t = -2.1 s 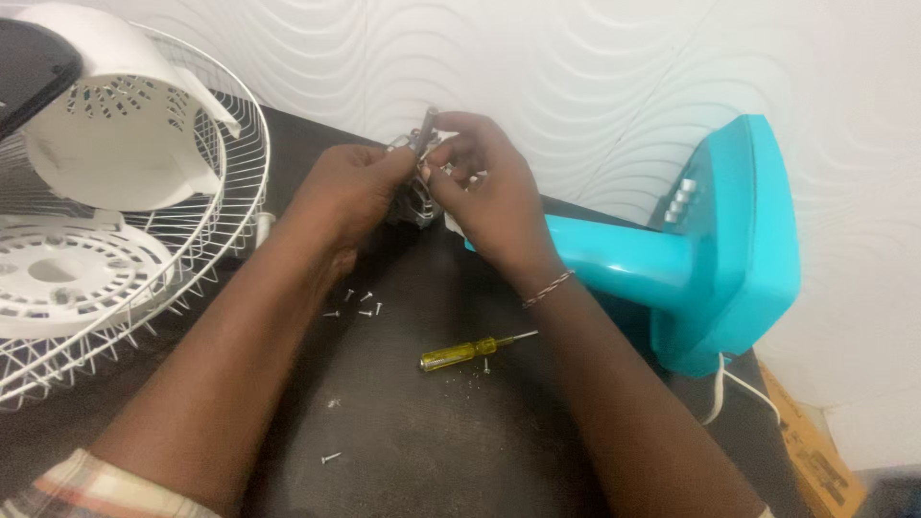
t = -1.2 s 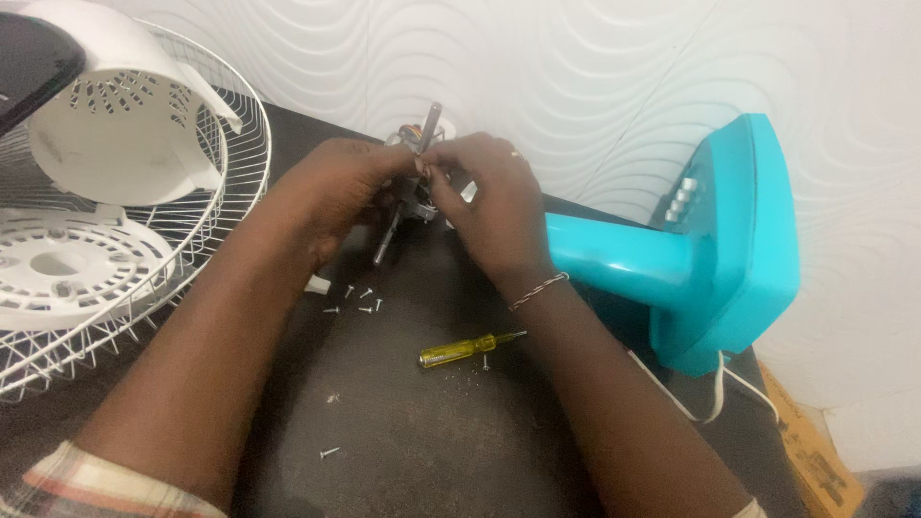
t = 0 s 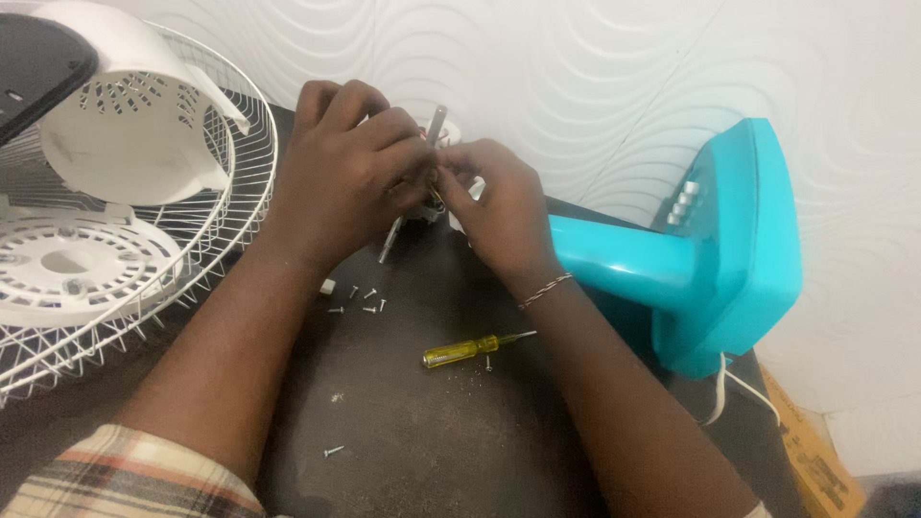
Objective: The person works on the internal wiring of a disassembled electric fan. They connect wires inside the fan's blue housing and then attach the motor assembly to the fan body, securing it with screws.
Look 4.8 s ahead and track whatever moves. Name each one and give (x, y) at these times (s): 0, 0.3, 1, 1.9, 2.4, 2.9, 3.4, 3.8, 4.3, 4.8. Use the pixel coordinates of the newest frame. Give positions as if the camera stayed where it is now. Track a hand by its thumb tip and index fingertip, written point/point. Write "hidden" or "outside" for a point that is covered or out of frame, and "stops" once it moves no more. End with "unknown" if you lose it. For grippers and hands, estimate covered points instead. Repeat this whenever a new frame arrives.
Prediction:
grey metal fan motor with wires: (422, 184) (422, 185) (419, 159) (419, 180) (424, 168) (425, 184) stops
left hand: (427, 169)/(420, 160) (427, 168)/(415, 159) (436, 171)/(413, 192) (427, 172)/(421, 154) (434, 177)/(413, 181) (416, 159)/(404, 154) (433, 175)/(435, 160) (431, 178)/(415, 162) (434, 168)/(400, 203) (418, 163)/(414, 151)

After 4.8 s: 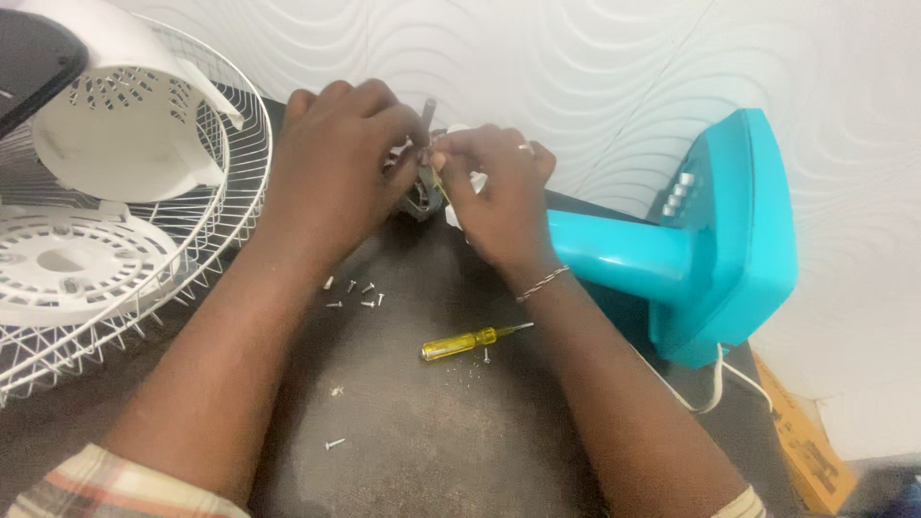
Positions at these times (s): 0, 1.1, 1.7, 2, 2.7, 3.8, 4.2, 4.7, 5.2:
grey metal fan motor with wires: (417, 180) (414, 175) (416, 178) (418, 178) (418, 178) (416, 178) (403, 175) stops
turquoise fan stand with base: (675, 256) (675, 256) (675, 256) (675, 256) (675, 256) (674, 276) stops
left hand: (412, 157)/(407, 145) (419, 171)/(398, 171) (378, 131)/(363, 136) (371, 130)/(362, 136) (381, 142)/(370, 119) (422, 229)/(383, 152) (393, 215)/(390, 146) (368, 204)/(388, 144) (349, 190)/(353, 142)
right hand: (436, 160)/(438, 153) (436, 184)/(425, 164) (459, 156)/(446, 139) (498, 136)/(485, 121) (542, 236)/(533, 219) (499, 259)/(499, 225) (497, 258)/(495, 227) (494, 257)/(495, 229) (499, 255)/(497, 238)

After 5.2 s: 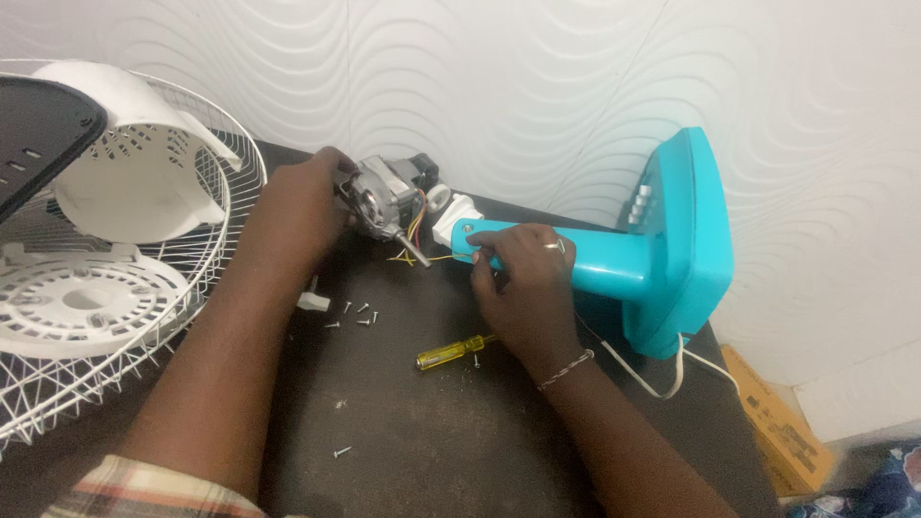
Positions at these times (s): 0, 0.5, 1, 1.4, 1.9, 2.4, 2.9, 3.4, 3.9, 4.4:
grey metal fan motor with wires: (386, 194) (384, 197) (363, 189) (360, 191) (358, 192) (360, 191) (365, 189) (363, 187) (361, 187) (358, 182)
turquoise fan stand with base: (630, 262) (626, 261) (629, 261) (630, 273) (642, 285) (664, 283) (655, 269) (649, 263) (645, 260) (642, 258)
left hand: (342, 213)/(344, 171) (359, 229)/(338, 190) (360, 225)/(317, 193) (363, 226)/(311, 192) (363, 222)/(298, 183) (369, 225)/(324, 201) (375, 215)/(316, 191) (396, 190)/(320, 201) (390, 183)/(344, 212) (394, 181)/(332, 203)
right hand: (479, 258)/(475, 244) (492, 261)/(510, 214) (486, 277)/(513, 219) (498, 289)/(510, 219) (508, 292)/(524, 246) (502, 284)/(515, 209) (490, 277)/(508, 210) (493, 273)/(497, 224) (490, 264)/(491, 212) (502, 255)/(486, 214)

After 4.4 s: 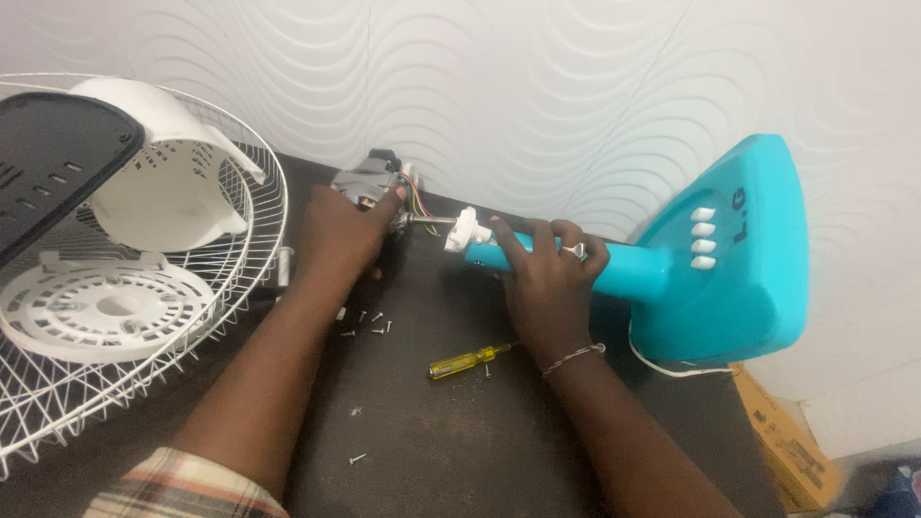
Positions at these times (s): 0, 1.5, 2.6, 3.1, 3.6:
grey metal fan motor with wires: (371, 189) (406, 191) (407, 201) (409, 204) (417, 208)
turquoise fan stand with base: (655, 270) (656, 271) (645, 286) (647, 308) (647, 308)
left hand: (407, 188)/(345, 208) (445, 219)/(364, 191) (441, 222)/(369, 212) (443, 223)/(370, 215) (452, 227)/(373, 214)
right hand: (513, 263)/(498, 222) (507, 259)/(502, 222) (509, 258)/(506, 225) (439, 345)/(471, 268) (724, 389)/(784, 348)

